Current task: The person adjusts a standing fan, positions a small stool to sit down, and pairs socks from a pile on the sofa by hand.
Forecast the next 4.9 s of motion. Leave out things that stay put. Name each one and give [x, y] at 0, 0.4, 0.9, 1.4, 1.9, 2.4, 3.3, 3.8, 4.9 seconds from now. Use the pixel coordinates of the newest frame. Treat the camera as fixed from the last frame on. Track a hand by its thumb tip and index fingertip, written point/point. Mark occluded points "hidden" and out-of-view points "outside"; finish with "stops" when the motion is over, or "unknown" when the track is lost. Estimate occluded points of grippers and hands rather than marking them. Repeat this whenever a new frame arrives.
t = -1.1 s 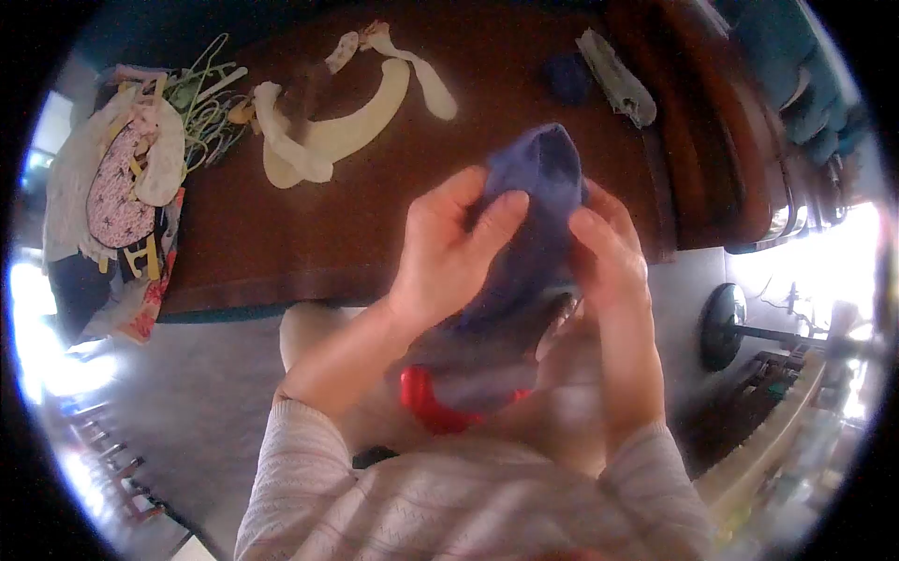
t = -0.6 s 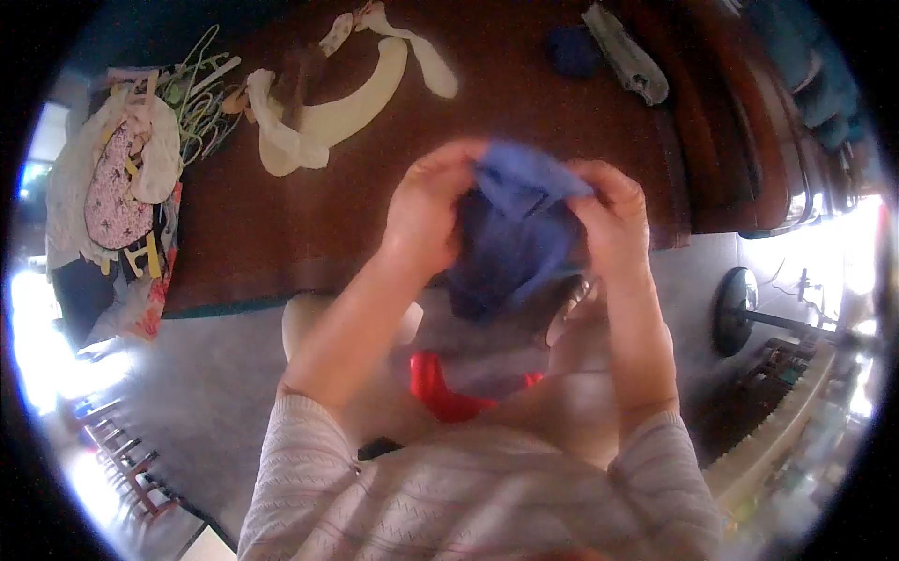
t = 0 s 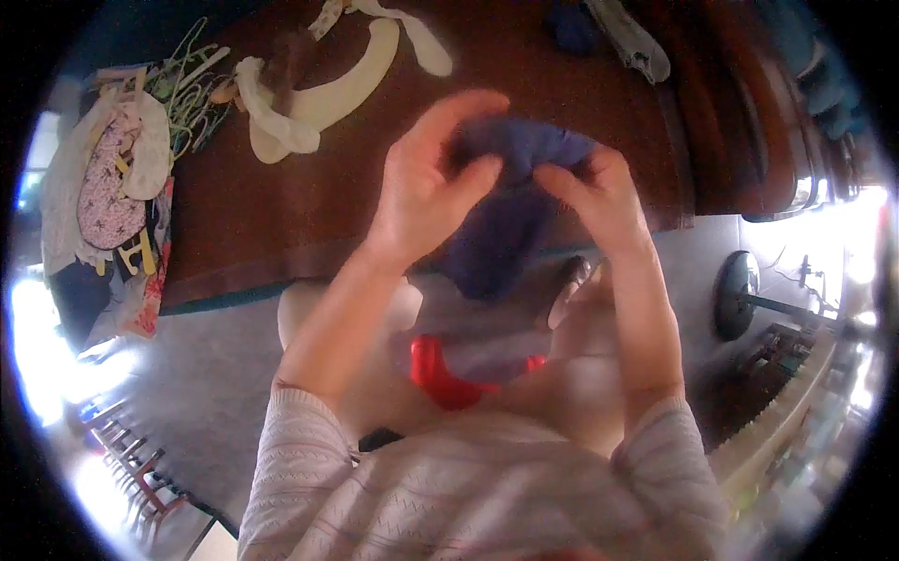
pair of dark blue socks: [510, 199] [516, 206] [514, 202] [512, 205] [521, 192] [510, 191] [516, 175] [533, 164] [517, 159]
left hand: [499, 162]/[499, 121] [496, 165]/[502, 140] [515, 178]/[516, 136] [507, 178]/[511, 134] [518, 193]/[518, 160] [507, 182]/[510, 162] [484, 184]/[503, 145] [513, 168]/[511, 147] [497, 184]/[499, 126]
right hand: [538, 174]/[536, 155] [554, 168]/[547, 154] [539, 186]/[534, 155] [545, 177]/[532, 147] [543, 164]/[541, 143] [551, 190]/[537, 149] [518, 207]/[530, 153] [541, 157]/[538, 179] [525, 192]/[532, 164]

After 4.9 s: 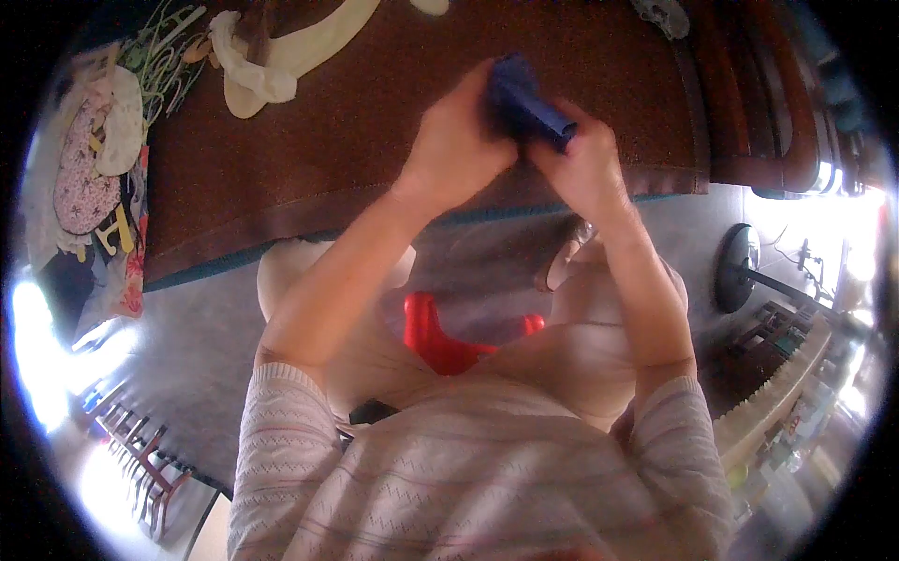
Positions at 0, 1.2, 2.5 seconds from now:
pair of dark blue socks: [523, 104] [546, 96] [517, 114]
left hand: [499, 131]/[502, 66] [522, 148]/[513, 117] [503, 103]/[497, 83]
right hand: [531, 140]/[540, 110] [559, 100]/[564, 100] [542, 115]/[519, 108]

